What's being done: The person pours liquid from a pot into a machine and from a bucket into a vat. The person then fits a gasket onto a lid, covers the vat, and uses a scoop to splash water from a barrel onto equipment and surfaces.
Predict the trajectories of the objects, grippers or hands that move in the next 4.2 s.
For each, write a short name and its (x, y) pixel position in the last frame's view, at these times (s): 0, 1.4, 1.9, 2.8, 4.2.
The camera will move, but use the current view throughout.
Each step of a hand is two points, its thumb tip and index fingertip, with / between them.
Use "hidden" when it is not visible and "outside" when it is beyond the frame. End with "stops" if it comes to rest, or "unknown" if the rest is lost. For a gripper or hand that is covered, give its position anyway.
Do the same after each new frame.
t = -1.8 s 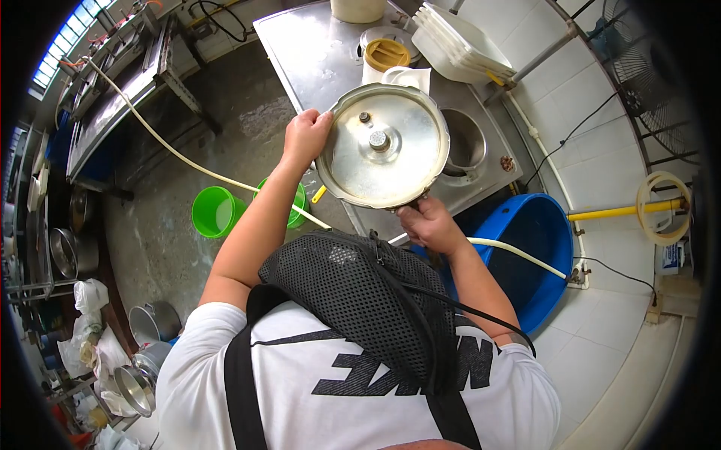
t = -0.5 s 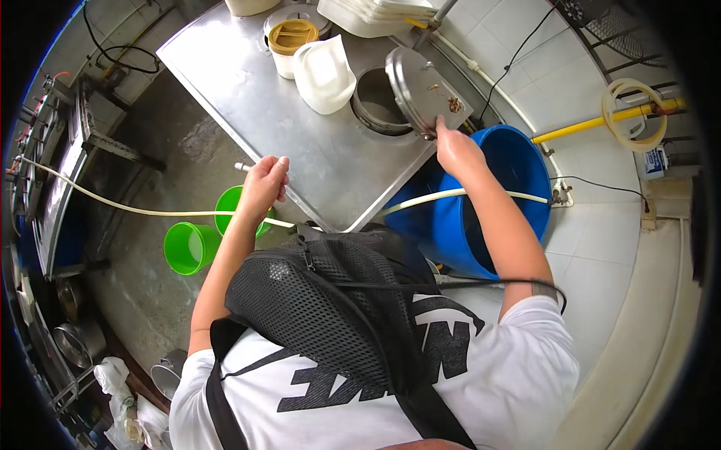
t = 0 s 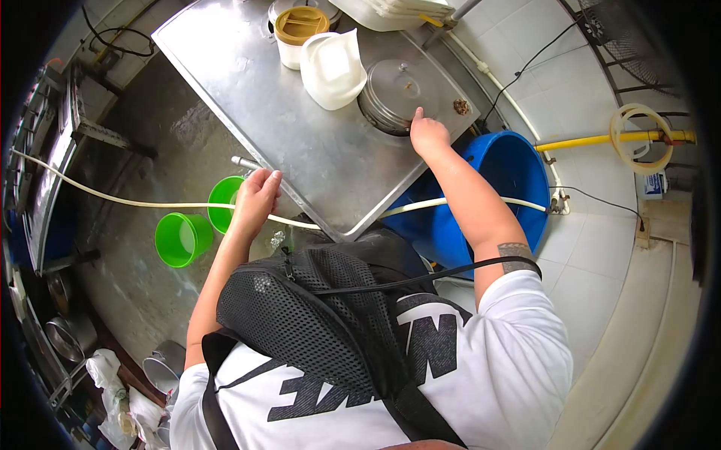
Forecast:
white plastic jug scoop: (333, 70) (333, 70) (335, 74) (511, 171) (479, 207)
left hand: (279, 173)/(278, 187) (272, 163)/(272, 177) (277, 162)/(275, 176) (440, 116)/(435, 116) (412, 143)/(399, 155)
right hand: (417, 125)/(423, 109) (390, 133)/(394, 124) (350, 56)/(364, 55) (513, 140)/(512, 133) (484, 205)/(479, 204)

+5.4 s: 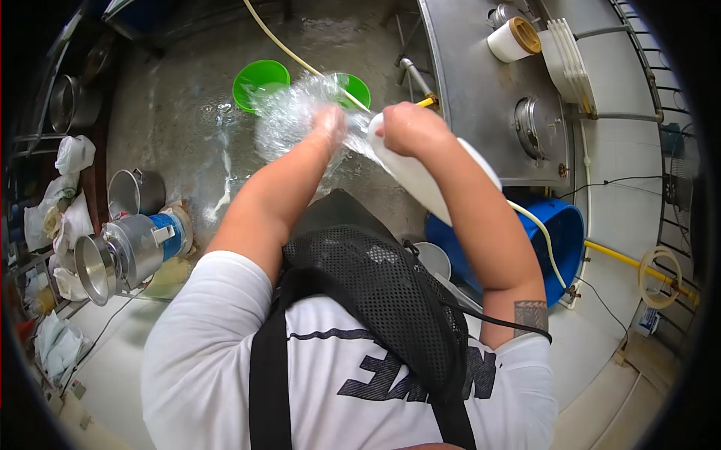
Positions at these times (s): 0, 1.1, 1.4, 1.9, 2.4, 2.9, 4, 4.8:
white plastic jug scoop: (426, 173) hidden hidden (534, 261) (563, 257) (343, 83) (72, 185) (79, 118)
left hand: (346, 113)/(347, 116) (331, 174)/(327, 169) (357, 182)/(347, 185) (391, 160)/(378, 157) (259, 176)/(260, 174) (204, 194)/(202, 195) (91, 220)/(94, 216) (90, 168)/(95, 175)
right hand: (382, 137)/(398, 135) (498, 245)/(501, 242) (492, 237)/(494, 235) (543, 264)/(536, 265) (597, 262)/(584, 266) (364, 48)/(374, 60) (67, 196)/(68, 190) (74, 127)/(72, 125)

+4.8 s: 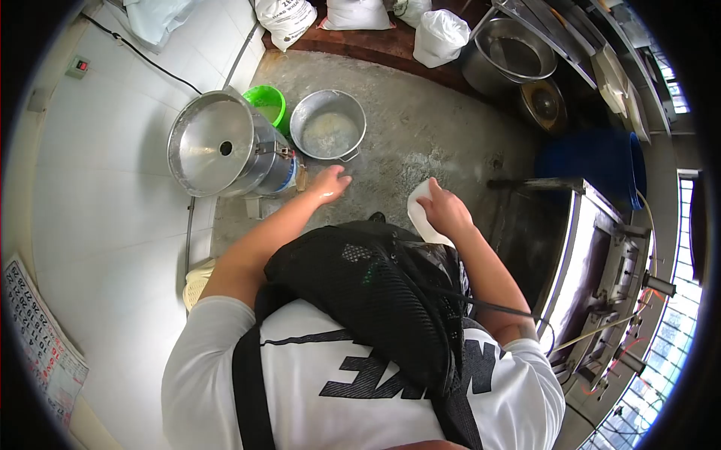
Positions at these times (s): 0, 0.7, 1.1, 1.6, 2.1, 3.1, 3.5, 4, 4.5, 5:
white plastic jug scoop: (426, 214) (399, 104) (461, 104) (540, 146) (585, 131) (630, 166) (624, 167) (615, 169) (648, 129) (605, 60)
left hand: (348, 178)/(340, 170) (350, 103)/(350, 102) (354, 106)/(357, 107) (440, 79)/(429, 81) (524, 76)/(518, 75) (568, 74)/(563, 73) (585, 91)/(581, 88) (591, 88)/(586, 86) (583, 71)/(582, 57) (564, 58)/(562, 51)
right hand: (420, 199)/(434, 177) (370, 74)/(381, 76) (462, 98)/(471, 98) (548, 156)/(549, 157) (590, 142)/(589, 144) (632, 166)/(632, 170) (613, 167)/(612, 169) (618, 168)/(617, 171) (655, 126)/(656, 131) (606, 50)/(608, 55)

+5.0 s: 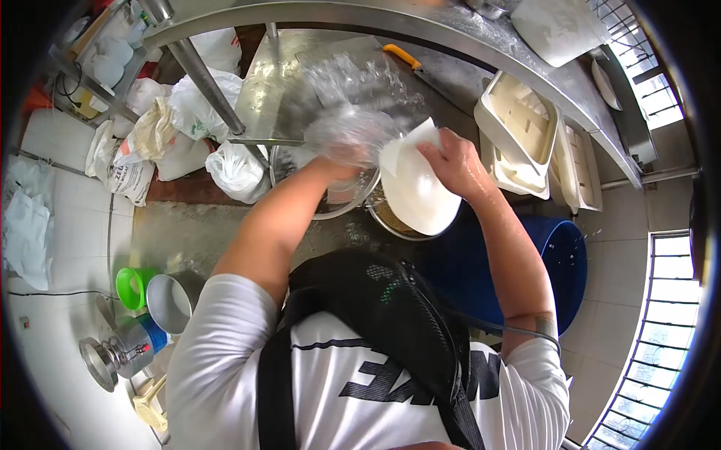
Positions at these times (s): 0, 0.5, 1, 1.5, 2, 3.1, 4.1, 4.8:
white plastic jug scoop: (417, 182) (378, 194) (413, 220) (477, 228) (557, 274) (526, 265) (447, 262) (447, 224)
left hand: (363, 176)/(370, 153) (209, 54)/(192, 68) (227, 85)/(224, 89) (227, 85)/(223, 90) (305, 165)/(301, 172) (389, 257)/(378, 258) (278, 272)/(271, 274) (276, 271)/(269, 271)
right hand: (422, 147)/(441, 149) (388, 190)/(407, 181) (447, 188)/(442, 202) (525, 216)/(515, 218) (560, 270)/(568, 271) (528, 260)/(532, 261) (475, 241)/(474, 253) (486, 214)/(478, 211)

